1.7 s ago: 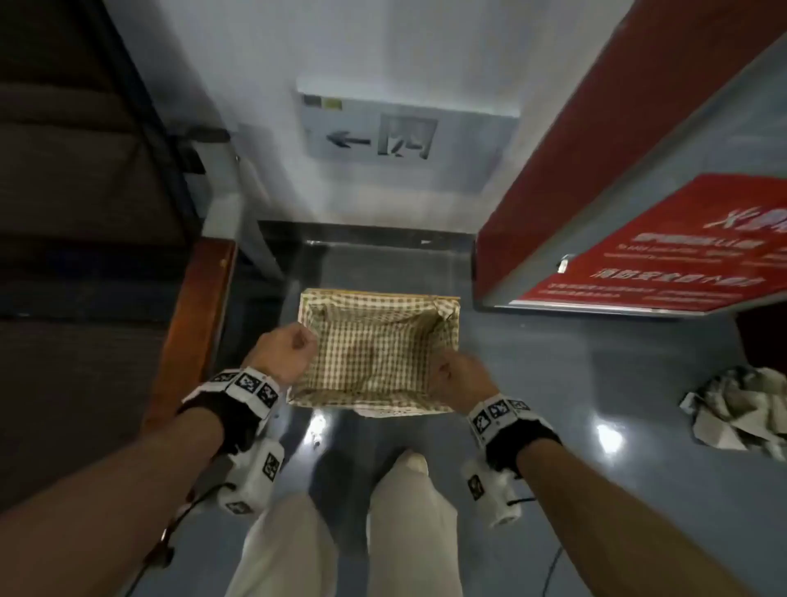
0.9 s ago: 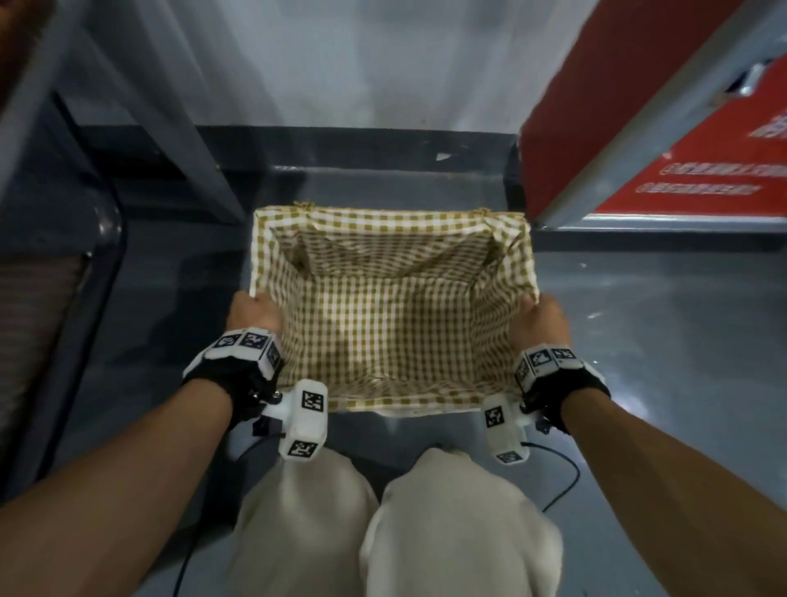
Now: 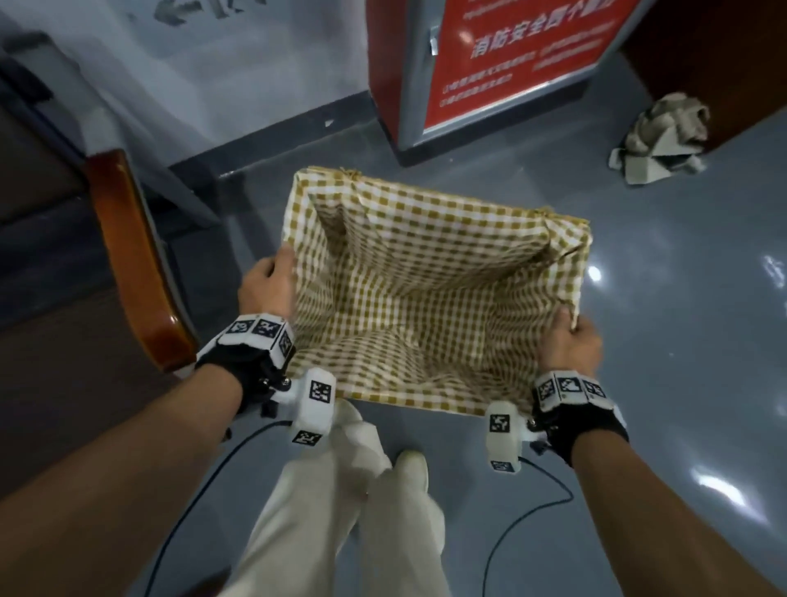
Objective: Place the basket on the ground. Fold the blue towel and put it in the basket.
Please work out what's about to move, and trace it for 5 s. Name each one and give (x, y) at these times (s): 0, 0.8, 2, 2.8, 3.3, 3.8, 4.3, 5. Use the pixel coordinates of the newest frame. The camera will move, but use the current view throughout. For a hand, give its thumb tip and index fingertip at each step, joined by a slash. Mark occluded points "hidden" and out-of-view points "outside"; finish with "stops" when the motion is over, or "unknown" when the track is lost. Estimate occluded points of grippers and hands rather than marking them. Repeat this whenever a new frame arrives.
basket with checkered lining: (428, 295) (423, 400) (333, 491) (349, 476) (349, 476) hidden hidden hidden
left hand: (283, 243)/(293, 276) (258, 348)/(274, 353) (248, 465)/(255, 455) (33, 521)/(49, 520) outside outside outside outside
right hand: (567, 308)/(556, 321) (551, 547)/(522, 577) outside outside/(185, 590) outside outside outside outside

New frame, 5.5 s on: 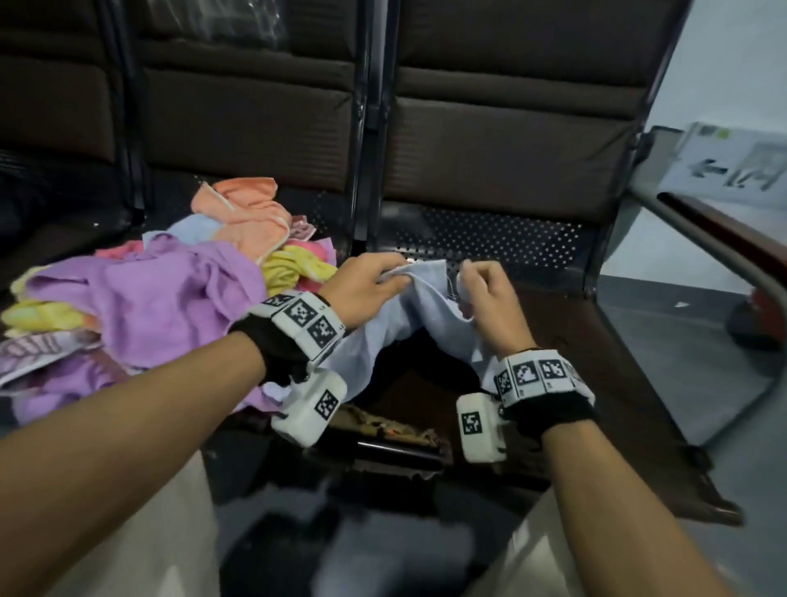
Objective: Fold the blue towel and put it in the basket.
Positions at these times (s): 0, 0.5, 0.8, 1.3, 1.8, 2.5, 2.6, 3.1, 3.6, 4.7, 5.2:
light blue towel: (406, 314) (398, 317) (400, 319) (421, 304) (424, 306) (416, 334) (414, 336) (404, 339) (414, 336) (416, 324) (415, 324)
left hand: (410, 279)/(404, 289) (372, 265)/(377, 263) (357, 256)/(361, 258) (414, 301)/(400, 289) (402, 266)/(395, 288) (393, 334)/(385, 328) (392, 346)/(379, 344) (383, 357)/(379, 351) (425, 299)/(423, 301) (412, 261)/(417, 277) (407, 267)/(405, 284)
right hand: (459, 263)/(461, 281) (451, 289)/(455, 302) (451, 263)/(450, 273) (450, 234)/(452, 247) (495, 241)/(500, 246) (456, 346)/(475, 343) (451, 357)/(471, 346) (467, 390)/(460, 374) (423, 321)/(424, 316) (413, 283)/(420, 283) (412, 286)/(419, 287)

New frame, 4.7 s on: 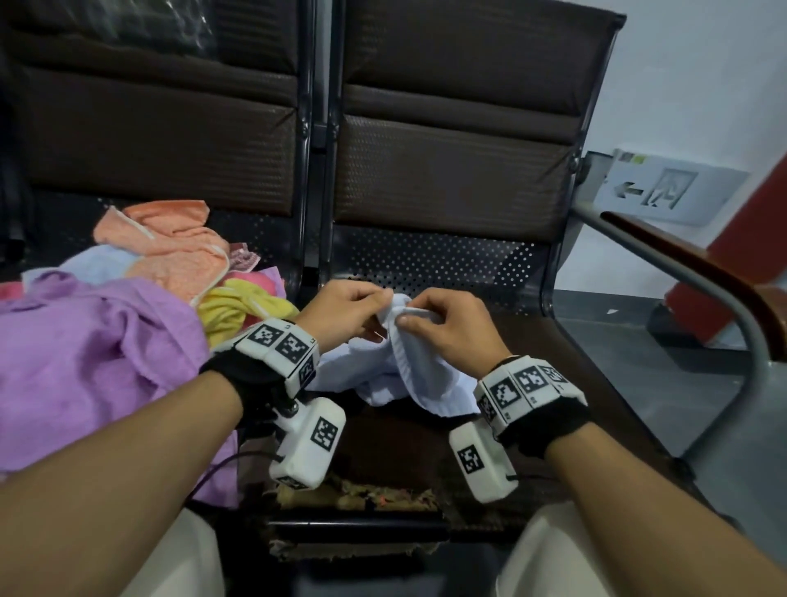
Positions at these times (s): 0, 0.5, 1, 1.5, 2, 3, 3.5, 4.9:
light blue towel: (396, 363) (396, 365) (341, 341) (347, 355) (352, 359) (348, 370) (365, 360) (389, 388)
left hand: (392, 293)/(400, 312) (389, 302)/(387, 321) (273, 252)/(289, 260) (255, 233)/(259, 263) (243, 239)/(249, 255) (222, 248)/(230, 263) (260, 242)/(266, 267) (311, 271)/(321, 299)
right hand: (395, 318)/(403, 318) (396, 323)/(404, 324) (406, 370)/(447, 370) (480, 359)/(487, 357) (469, 378)/(489, 382) (480, 353)/(498, 367) (501, 335)/(492, 337) (452, 325)/(432, 328)

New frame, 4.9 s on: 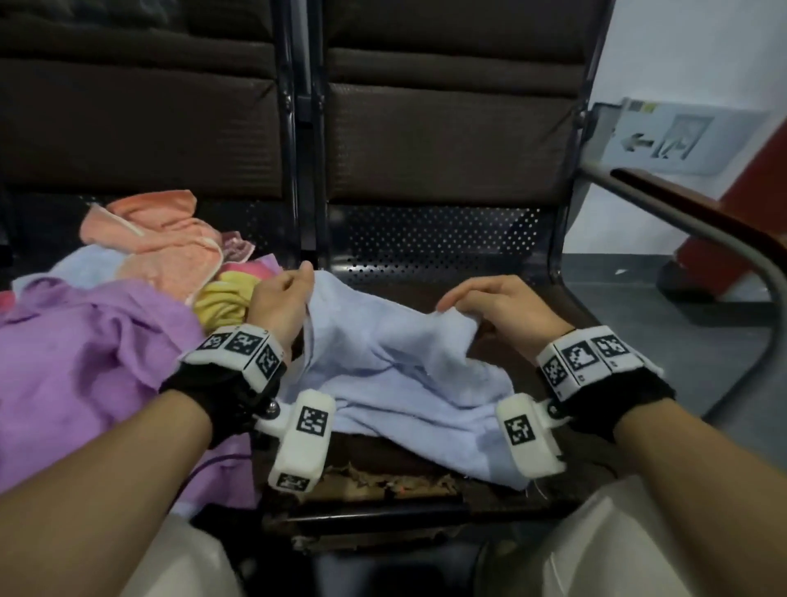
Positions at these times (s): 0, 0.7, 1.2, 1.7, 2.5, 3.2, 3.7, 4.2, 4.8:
light blue towel: (400, 375) (396, 396) (396, 395) (378, 385) (399, 397) (419, 285) (414, 202) (444, 424) (426, 378)
left hand: (308, 259)/(321, 288) (377, 307)/(380, 312) (391, 313)/(399, 316) (341, 296)/(362, 299) (351, 316)/(355, 324) (277, 37)/(293, 76) (336, 4)/(352, 35) (368, 362)/(393, 366) (366, 304)/(372, 309)
right hand: (461, 306)/(440, 311) (386, 342)/(401, 341) (389, 320)/(401, 323) (392, 355)/(433, 367) (452, 326)/(463, 333) (545, 18)/(526, 40) (524, 57)/(504, 64) (547, 409)/(511, 388) (475, 322)/(471, 316)

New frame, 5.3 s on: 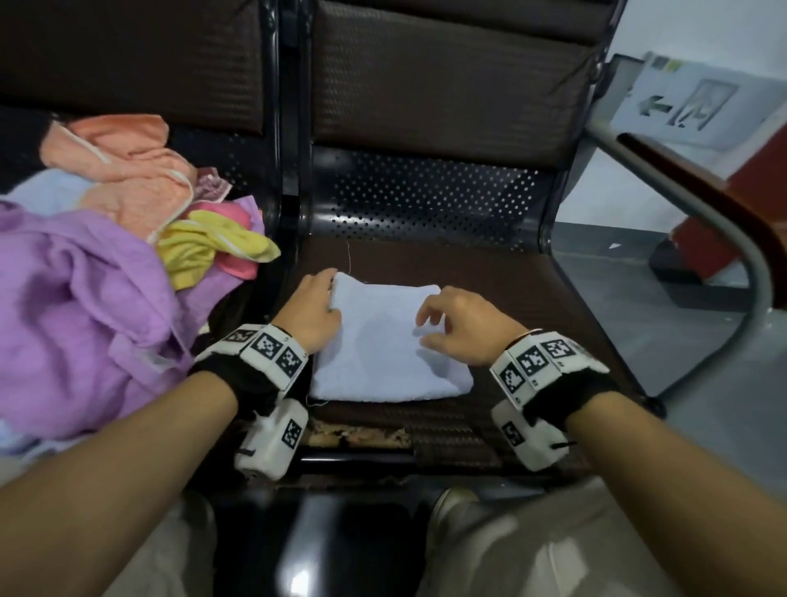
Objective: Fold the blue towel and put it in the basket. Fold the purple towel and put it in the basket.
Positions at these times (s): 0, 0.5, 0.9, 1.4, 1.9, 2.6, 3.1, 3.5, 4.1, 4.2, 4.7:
light blue towel: (387, 341) (394, 346) (386, 342) (380, 329) (364, 314) outside outside outside outside outside hidden
left hand: (333, 311)/(336, 274) (353, 380)/(359, 358) (351, 320)/(349, 327) (343, 321)/(341, 305) (365, 333)/(352, 231) outside/(755, 390) outside/(635, 579) outside/(589, 590) (606, 413)/(617, 424) (554, 341)/(567, 354) (126, 266)/(145, 253)
right hand: (420, 340)/(419, 323) (445, 352)/(429, 354) (443, 343)/(431, 320) (417, 309)/(442, 310) (378, 278)/(395, 257) outside outside outside (638, 446)/(621, 441) (590, 388)/(574, 388) (258, 264)/(247, 266)

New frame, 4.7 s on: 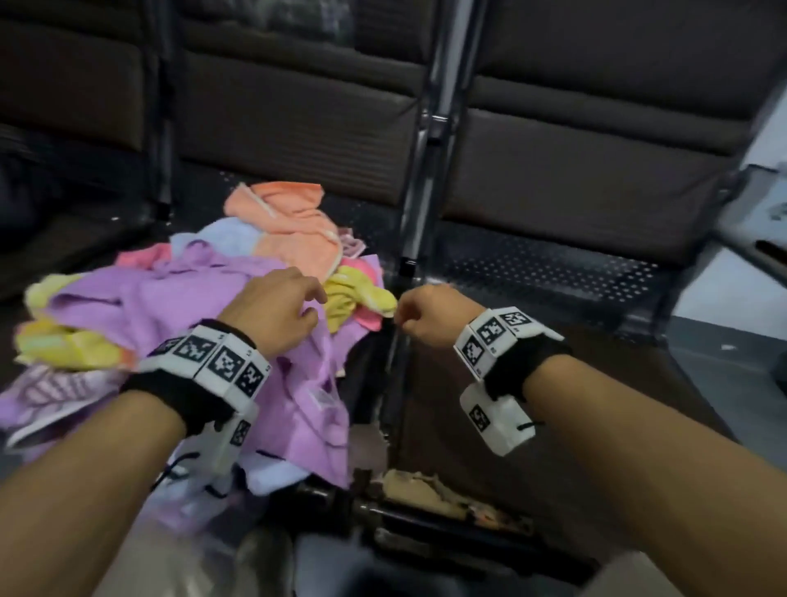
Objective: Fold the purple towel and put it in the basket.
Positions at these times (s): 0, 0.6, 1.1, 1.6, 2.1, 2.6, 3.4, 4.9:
purple towel: (203, 314) (269, 338) (432, 411) (506, 426) (539, 410) (507, 411) (507, 417) (527, 400)
left hand: (309, 312)/(321, 302) (288, 295)/(295, 295) (514, 351)/(521, 343) (516, 364)/(499, 368) (531, 321)/(513, 338) (512, 305)/(492, 329) (528, 338)/(529, 345) (536, 280)/(539, 300)
right hand: (409, 324)/(394, 324) (342, 304)/(334, 281) (558, 292)/(538, 285) (559, 342)/(563, 300) (616, 300)/(605, 295) (540, 409)/(569, 385) (523, 348)/(508, 322) (559, 285)/(539, 302)

